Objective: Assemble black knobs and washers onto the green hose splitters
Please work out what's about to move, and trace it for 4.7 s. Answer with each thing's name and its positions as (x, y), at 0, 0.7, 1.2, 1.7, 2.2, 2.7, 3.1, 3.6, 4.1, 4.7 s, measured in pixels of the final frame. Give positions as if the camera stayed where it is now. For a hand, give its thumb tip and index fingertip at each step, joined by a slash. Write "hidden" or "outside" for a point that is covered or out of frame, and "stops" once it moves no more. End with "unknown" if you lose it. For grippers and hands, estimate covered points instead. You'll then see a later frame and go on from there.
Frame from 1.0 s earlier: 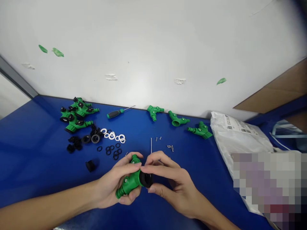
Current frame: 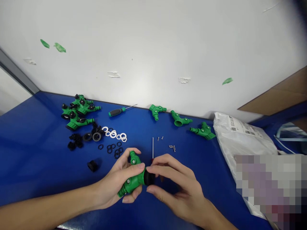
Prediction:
green hose splitter: (135, 179) (134, 174) (134, 176) (135, 178) (133, 179) (135, 177) (137, 174) (135, 177) (137, 179) (137, 190)
black threaded adapter ring: (149, 177) (148, 172) (148, 174) (149, 176) (148, 178) (150, 177) (150, 176) (149, 177) (151, 181) (152, 193)
left hand: (147, 161)/(141, 155) (143, 156)/(138, 151) (144, 158)/(139, 152) (145, 161)/(139, 152) (147, 160)/(141, 153) (151, 161)/(142, 151) (147, 164)/(138, 148) (147, 162)/(141, 153) (148, 167)/(142, 154) (151, 180)/(147, 162)
right hand: (148, 186)/(146, 170) (156, 175)/(154, 176) (150, 186)/(148, 169) (148, 191)/(148, 169) (147, 194)/(146, 168) (146, 191)/(149, 168) (150, 184)/(150, 170) (143, 185)/(150, 171) (151, 188)/(152, 181) (125, 141)/(121, 136)

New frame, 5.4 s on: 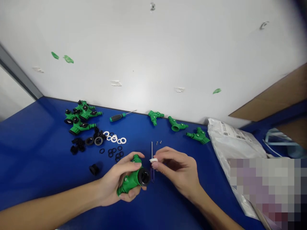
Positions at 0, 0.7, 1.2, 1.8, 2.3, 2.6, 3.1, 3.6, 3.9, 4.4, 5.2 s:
green hose splitter: (132, 179) (132, 178) (131, 176) (133, 180) (134, 188) (135, 190) (134, 187) (133, 185) (133, 185) (133, 184) (135, 183)
black threaded adapter ring: (144, 177) (144, 174) (143, 173) (143, 178) (147, 191) (148, 194) (146, 189) (145, 187) (145, 186) (144, 184) (147, 185)
white washer: (154, 160) (148, 176) (149, 172) (146, 177) (148, 187) (150, 194) (147, 190) (147, 187) hidden hidden hidden
left hand: (143, 162)/(144, 157) (142, 159)/(140, 155) (141, 158)/(140, 155) (144, 164)/(141, 160) (147, 176)/(142, 167) (148, 174)/(144, 166) (148, 171)/(142, 165) (147, 168)/(142, 164) (147, 169)/(142, 164) (147, 167)/(142, 162) (148, 169)/(141, 160)
right hand: (152, 163)/(152, 162) (153, 176)/(148, 179) (151, 176)/(148, 170) (146, 183)/(145, 179) (143, 192)/(144, 178) (148, 198)/(147, 182) (146, 195)/(148, 180) (144, 190)/(148, 178) (145, 189)/(146, 177) (144, 185)/(147, 177) (146, 191)/(150, 180)

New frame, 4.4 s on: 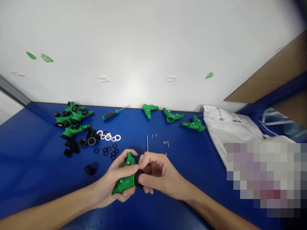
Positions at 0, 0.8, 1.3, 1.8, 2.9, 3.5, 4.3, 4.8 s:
green hose splitter: (128, 180) (130, 179) (132, 178) (132, 160) (131, 180) (144, 175) stops
black threaded adapter ring: (139, 179) (141, 180) (145, 177) (146, 168) hidden (154, 176) hidden hidden
left hand: (140, 162)/(137, 157) (141, 164)/(135, 155) (144, 164)/(139, 156) (142, 163)/(136, 152) (140, 167)/(144, 163) (144, 163)/(143, 152) (143, 164)/(141, 152) (144, 165)/(144, 150)

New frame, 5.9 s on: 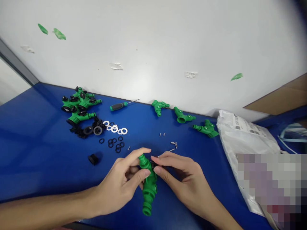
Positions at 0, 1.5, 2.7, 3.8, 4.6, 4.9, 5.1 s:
green hose splitter: (150, 182) (152, 189) (151, 189) (152, 190) (139, 173) (141, 174) (140, 170)
black threaded adapter ring: hidden hidden hidden hidden (151, 191) (155, 185) (153, 179)
black valve knob: (154, 166) (158, 168) (158, 170) (157, 171) (149, 160) (150, 162) (147, 161)
left hand: (149, 170)/(151, 151) (151, 176)/(156, 161) (151, 172)/(157, 162) (150, 177)/(157, 166) (145, 153)/(158, 151) (144, 154)/(150, 137) (145, 150)/(150, 139)
right hand: (154, 166)/(146, 159) (163, 170)/(157, 167) (161, 174)/(157, 166) (156, 169)/(152, 172) (168, 146)/(162, 145) (176, 141)/(170, 140) (180, 141)/(172, 139)

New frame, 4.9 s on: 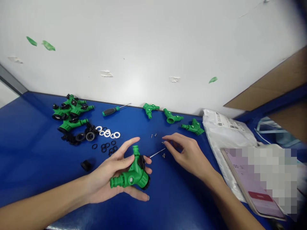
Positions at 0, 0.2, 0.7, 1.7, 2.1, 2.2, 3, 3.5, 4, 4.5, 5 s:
green hose splitter: (133, 174) (132, 170) (134, 176) (136, 178) (135, 177) (136, 178) (134, 178) (135, 178) (133, 174) (130, 166) (131, 168)
black threaded adapter ring: (146, 183) (144, 178) (145, 184) (146, 182) hidden hidden hidden hidden (144, 176) (141, 168) (140, 170)
black valve knob: (141, 162) (139, 161) (140, 167) (142, 168) (141, 166) (141, 166) (140, 168) (141, 168) (138, 162) (135, 154) (136, 157)
small silver screw: hidden hidden (168, 144) (145, 169) (143, 167) (143, 167) (143, 168) (143, 168) (141, 162) (137, 154) (138, 157)
red and purple handled screwdriver: (149, 158) (149, 158) (149, 158) (149, 158) (149, 158) (149, 158) (149, 158) (149, 158) (161, 155) (181, 152) (172, 156)
left hand: (135, 155)/(140, 139) (136, 151)/(141, 141) (138, 156)/(143, 148) (142, 166)/(142, 150) (140, 164)/(139, 150) (140, 164)/(139, 150) (141, 166)/(140, 151) (143, 168)/(141, 153) (138, 160)/(137, 143) (135, 153)/(133, 140) (136, 155)/(133, 142)
right hand: (165, 141)/(161, 140) (169, 141)/(163, 139) (169, 142)/(168, 146) (150, 170)/(144, 173) (144, 170)/(142, 172) (145, 170)/(141, 171) (147, 170)/(143, 172) (148, 168)/(146, 174) (153, 160)/(142, 157) (187, 152)/(190, 148) (175, 156)/(177, 150)

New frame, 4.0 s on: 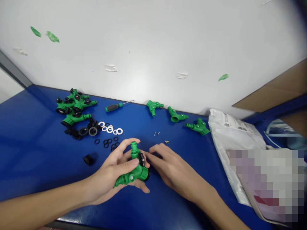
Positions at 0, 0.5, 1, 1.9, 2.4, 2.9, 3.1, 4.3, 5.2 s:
green hose splitter: (135, 171) (132, 163) (133, 165) stops
black threaded adapter ring: (147, 174) (143, 165) (143, 167) stops
black valve knob: (141, 159) (137, 151) (138, 154) (138, 154) (139, 157) (140, 158) (139, 156) (139, 157) (139, 154)
small silver screw: (143, 160) (140, 151) (141, 155) (141, 155) (141, 158) (142, 159) (140, 157) stops
red and purple handled screwdriver: (164, 154) (187, 151) (176, 155) (177, 160) (179, 164) (180, 166) (179, 167) (180, 167) (176, 166)
left hand: (140, 157)/(140, 141) (138, 151)/(135, 137) (139, 153)/(136, 139) (139, 153)/(136, 139) (140, 155)/(137, 141) (142, 157)/(138, 142) (141, 156)/(137, 142) (142, 155)/(138, 142) (140, 153)/(137, 140)
right hand: (156, 159)/(144, 155) (194, 152)/(198, 147) (181, 155)/(183, 149) (177, 157)/(180, 157) (177, 160)/(182, 162) (174, 163)/(176, 162) (178, 166)/(176, 163) (177, 170)/(183, 170) (178, 162)/(181, 168)

